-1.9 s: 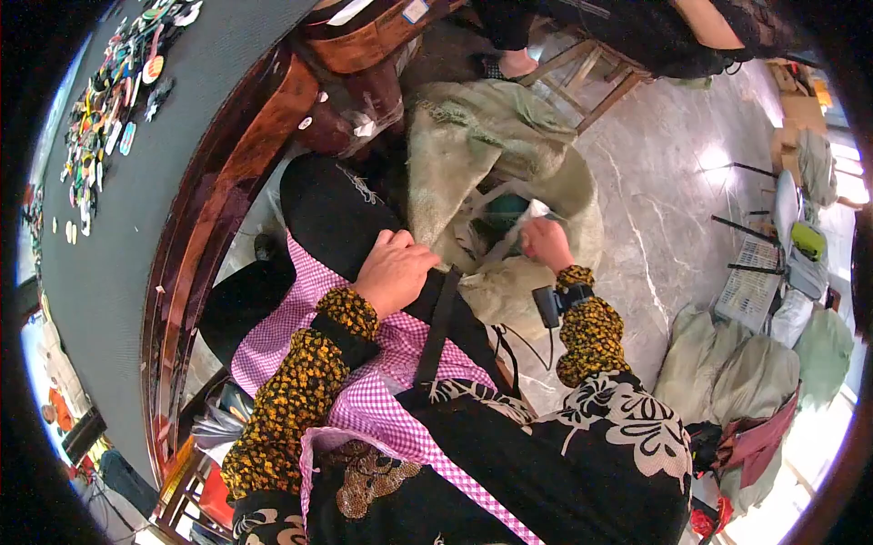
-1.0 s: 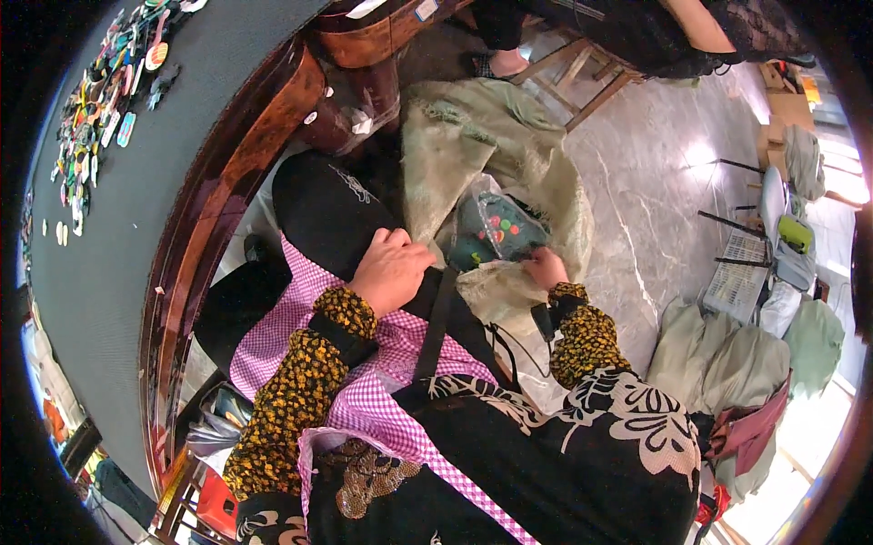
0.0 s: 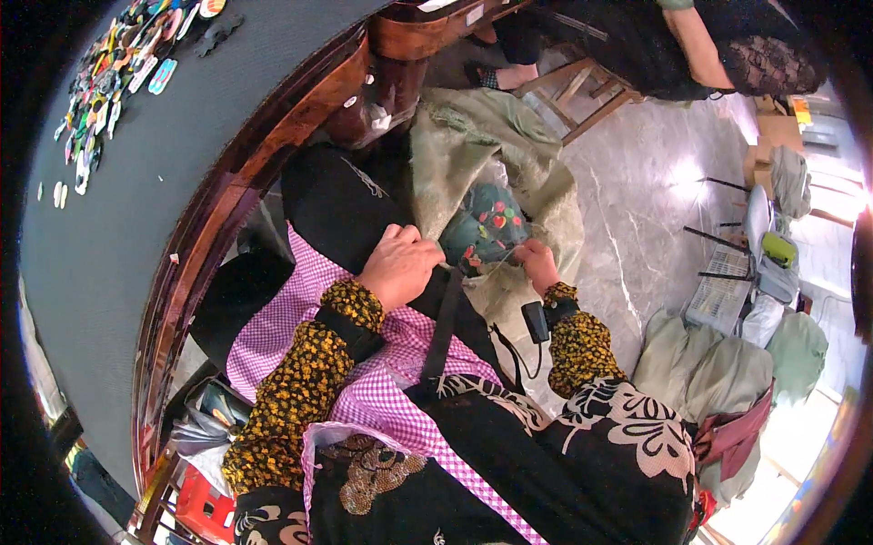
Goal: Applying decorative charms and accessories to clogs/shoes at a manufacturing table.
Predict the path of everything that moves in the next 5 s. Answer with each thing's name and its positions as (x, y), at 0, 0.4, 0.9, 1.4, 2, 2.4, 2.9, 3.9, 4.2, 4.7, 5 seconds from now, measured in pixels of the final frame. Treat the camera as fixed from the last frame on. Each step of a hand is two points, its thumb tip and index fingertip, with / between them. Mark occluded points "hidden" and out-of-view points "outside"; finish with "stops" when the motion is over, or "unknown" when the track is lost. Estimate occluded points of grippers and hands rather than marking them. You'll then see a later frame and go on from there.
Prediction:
pair of teal clogs: (484, 228) (515, 189) (639, 121) (395, 197) (151, 267) (72, 281) (68, 311) (66, 379) (66, 379) (64, 345) (69, 345)
clear plastic bag: (486, 222) (514, 180) (639, 126) (360, 219) (148, 245) (69, 269) (72, 292) (65, 315) (64, 344) (71, 294) (76, 288)
green woven sack: (491, 174) (480, 216) outside stops
left hand: (429, 266)/(437, 260) (428, 261)/(437, 256) (373, 240)/(379, 207) (251, 360)/(246, 181) (77, 373)/(70, 284) unknown
right hand: (516, 248)/(515, 252) (572, 209)/(568, 207) (749, 172)/(731, 158) (663, 205)/(656, 207) (724, 295)/(688, 284) (647, 167)/(629, 126) (740, 226)/(734, 166) (151, 412)/(127, 427) (122, 392)/(87, 415) (118, 328)/(72, 311) (124, 336)/(84, 303)

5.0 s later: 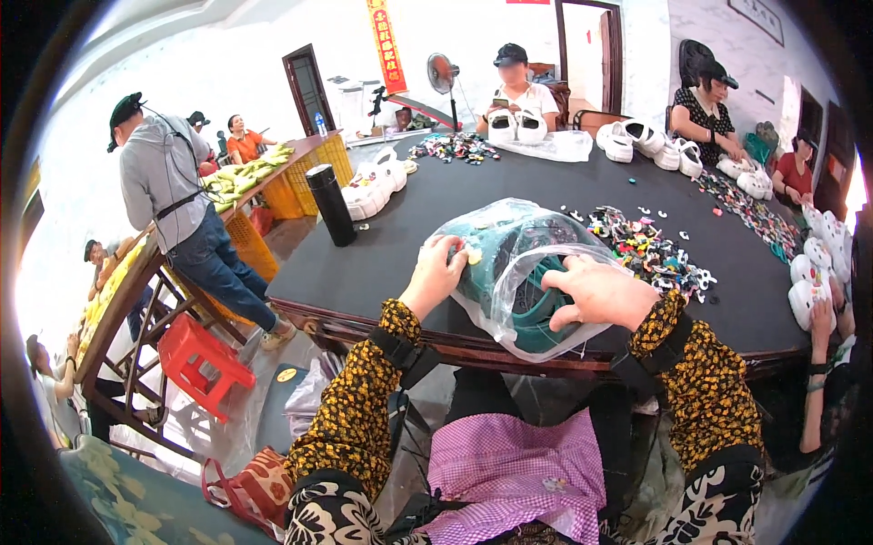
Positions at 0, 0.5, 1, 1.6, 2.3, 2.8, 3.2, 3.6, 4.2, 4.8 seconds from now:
pair of teal clogs: (525, 275) (532, 290) (559, 342) (584, 363) (594, 360) (595, 349) (597, 353) (592, 377) (611, 394) (625, 392)
clear plastic bag: (516, 267) (517, 283) (547, 335) (580, 358) (579, 353) (601, 350) (583, 339) (577, 349) (604, 379) (619, 373)
left hand: (465, 253)/(459, 242) (449, 249)/(446, 240) (499, 273)/(495, 254) (529, 269)/(525, 271) (464, 268)/(460, 260) (477, 403)/(484, 324) (433, 340)/(448, 323) (416, 304)/(425, 297) (560, 306)/(577, 275) (559, 286)/(553, 285)
right hand: (558, 328)/(551, 289) (569, 328)/(576, 297) (629, 408)/(633, 379) (658, 404)/(657, 392) (644, 349)/(655, 332) (642, 311)/(647, 293) (638, 314)/(648, 297) (635, 381)/(667, 368) (643, 420)/(669, 411) (648, 422)/(675, 419)

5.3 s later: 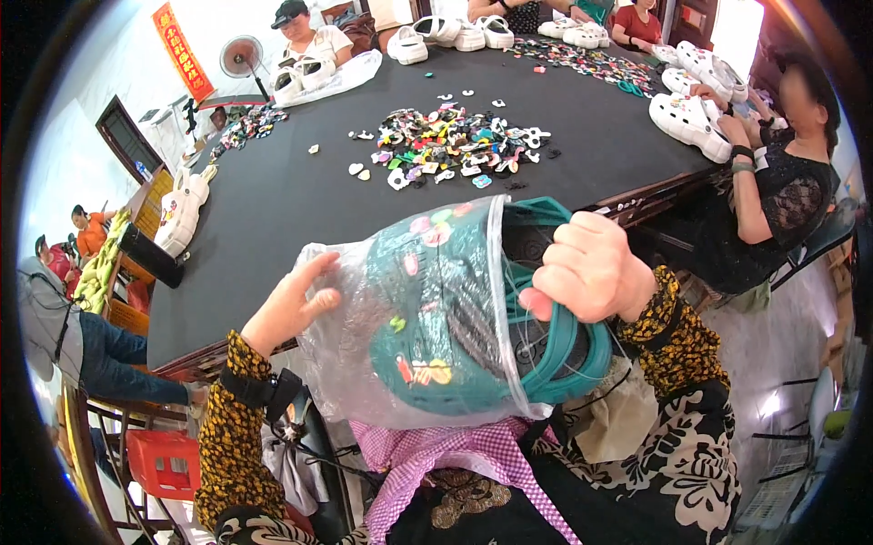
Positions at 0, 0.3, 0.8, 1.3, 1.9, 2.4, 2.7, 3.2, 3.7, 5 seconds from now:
pair of teal clogs: (480, 307) (486, 316) (540, 219) (424, 118) (336, 196) (332, 217) (332, 211) (341, 210) (335, 218) (355, 197)
clear plastic bag: (412, 316) (397, 325) (299, 265) (294, 263) (242, 305) stops
watermelon slice charm: (426, 250) (440, 241) hidden hidden hidden (365, 167) (363, 172) (377, 182) (381, 170) (373, 170)
round green charm: hidden hidden hidden hidden hidden (382, 182) (378, 186) (395, 203) (398, 189) (386, 188)
round pink charm: (403, 237) (416, 231) hidden hidden hidden (394, 171) (391, 175) (409, 187) (410, 177) (403, 176)
left hand: (334, 284)/(336, 269) (312, 284)/(308, 284) (192, 248)/(189, 252) (370, 315)/(369, 270) (283, 293)/(227, 234) (299, 270)/(261, 224) (356, 221)/(328, 226) (368, 241)/(350, 249) (366, 216)/(367, 223) (352, 213)/(330, 227)
right hand: (528, 295)/(566, 287) (545, 289)/(588, 284) (633, 151)/(650, 165) (464, 38)/(479, 33) (314, 160)/(320, 133) (416, 113)/(402, 112) (434, 126)/(418, 125) (433, 181)/(416, 171) (440, 201)/(415, 176) (316, 387)/(324, 365)

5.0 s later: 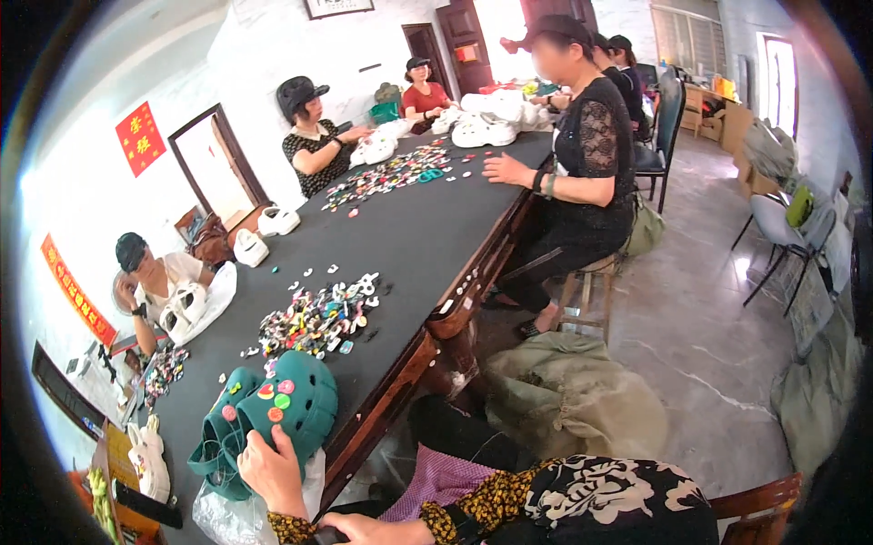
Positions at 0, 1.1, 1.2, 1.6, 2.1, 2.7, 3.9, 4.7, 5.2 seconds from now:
pair of teal clogs: (266, 416) (262, 425) (262, 427) (259, 432) stops
left hand: (272, 427)/(263, 443) (271, 409)/(278, 415) (271, 410)/(277, 416) (281, 416)/(285, 424) (283, 417)/(286, 428) (278, 412)/(281, 425) stops
right hand: outside/(321, 538) (283, 340)/(267, 339) (268, 309)/(252, 311) (248, 370)/(244, 367) (250, 373)/(252, 370) (251, 376)/(253, 371) (268, 397)/(266, 390) (273, 352)/(273, 348) (275, 376)/(275, 372)

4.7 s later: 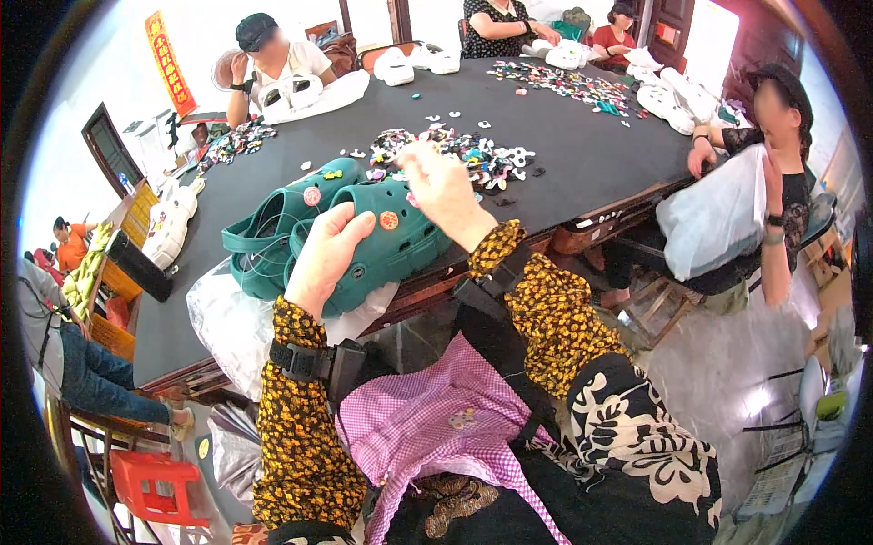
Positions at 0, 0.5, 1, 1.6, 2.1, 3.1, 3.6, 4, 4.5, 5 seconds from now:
left hand: (373, 214)/(372, 229) (375, 220)/(367, 236) (377, 220)/(376, 232) (387, 236)/(383, 241) (389, 243)/(375, 252) (307, 215)/(277, 209) (305, 225)/(306, 200) (303, 230)/(300, 210) (313, 220)/(308, 214) (315, 226)/(315, 217)
right hand: (408, 158)/(408, 154) (393, 183)/(394, 180) (395, 187)/(396, 179) (460, 125)/(462, 128) (436, 124)/(432, 124) (578, 23)/(570, 29) (392, 183)/(393, 180) (357, 143)/(352, 145) (310, 166)/(311, 167) (310, 164)/(314, 153)

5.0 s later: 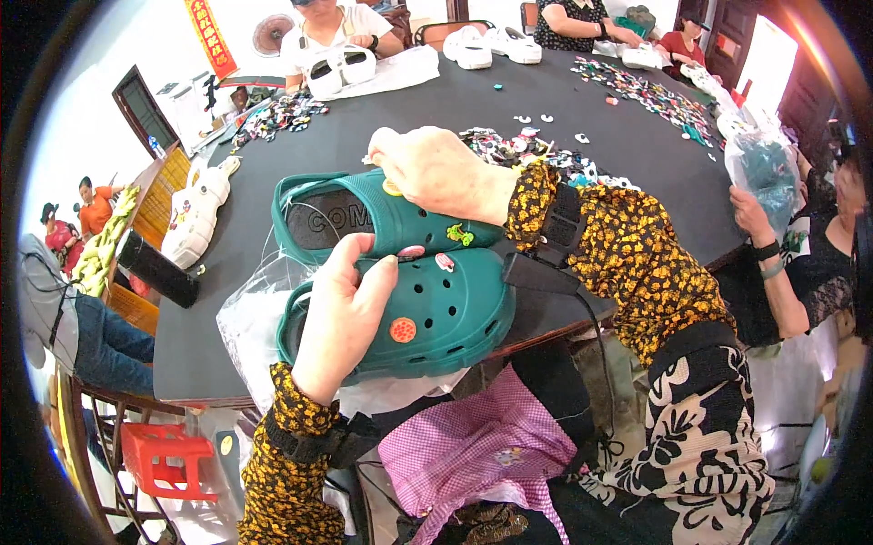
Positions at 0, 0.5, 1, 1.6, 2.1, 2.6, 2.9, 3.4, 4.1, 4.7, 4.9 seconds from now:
pair of teal clogs: (398, 270) (397, 270) (398, 268) (382, 238) (380, 236) (387, 240) (389, 237) (384, 240) (374, 248) stops
small red and white charm: hidden hidden hidden hidden hidden hidden (521, 165) (490, 155) (397, 180) stops
left hand: (388, 265)/(386, 248) (391, 260)/(387, 244) (387, 265)/(379, 246) (356, 240)/(354, 218) (336, 228)/(335, 202) (340, 235)/(337, 208) (350, 232)/(350, 201) (352, 233)/(356, 213) (363, 232)/(359, 213) stops
right hand: (380, 172)/(386, 158) (386, 178)/(390, 164) (433, 133)/(427, 139) (512, 105)/(497, 107) (523, 153)/(517, 152) (525, 180)/(526, 177) (529, 157)/(522, 155) (501, 149)/(489, 147) (410, 168)/(399, 163) (411, 187)/(404, 176) (410, 176)/(403, 176)

